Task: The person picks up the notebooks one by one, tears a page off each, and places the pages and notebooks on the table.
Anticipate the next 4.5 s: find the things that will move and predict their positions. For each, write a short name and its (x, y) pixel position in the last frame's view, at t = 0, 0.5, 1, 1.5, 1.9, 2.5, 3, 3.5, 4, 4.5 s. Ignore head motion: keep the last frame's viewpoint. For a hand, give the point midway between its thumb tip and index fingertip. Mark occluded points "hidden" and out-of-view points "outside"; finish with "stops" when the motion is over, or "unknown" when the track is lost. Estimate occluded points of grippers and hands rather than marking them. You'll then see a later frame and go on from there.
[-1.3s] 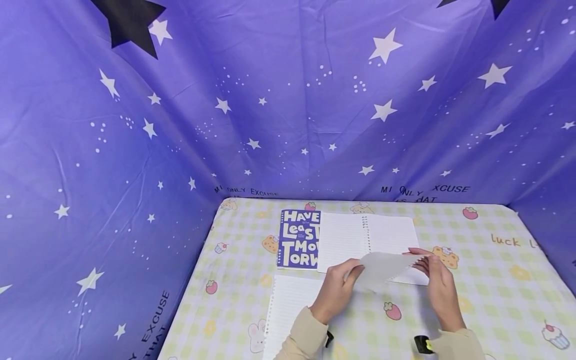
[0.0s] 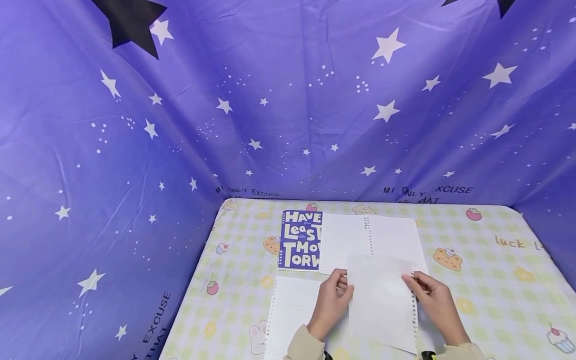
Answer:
loose white torn page: (381, 303) (383, 316) (383, 322) (385, 328) stops
left hand: (361, 282) (362, 294) (362, 304) (364, 309) (363, 307) (352, 286) (334, 265) (331, 264) (329, 262) (327, 259)
right hand: (413, 276) (412, 293) (416, 308) (413, 311) (416, 301) (404, 282) (383, 271) (374, 270) stops

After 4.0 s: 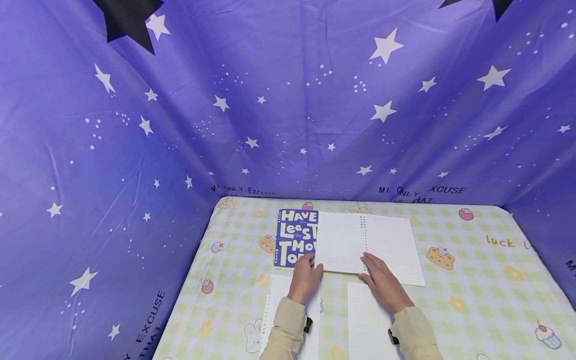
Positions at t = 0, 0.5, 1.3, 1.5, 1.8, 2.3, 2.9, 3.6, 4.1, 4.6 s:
lavender spiral notebook: (368, 246) (368, 246) (371, 245) (372, 244) (374, 245) (379, 245) (384, 244) (388, 241) stops
left hand: (325, 261) (323, 258) (333, 250) (337, 248) (345, 245) (361, 244) (379, 246) (388, 256) (392, 264) (395, 274)
right hand: (369, 267) (370, 268) (359, 265) (358, 263) (359, 261) (364, 254) (377, 252) (398, 253) (412, 255) (422, 262)

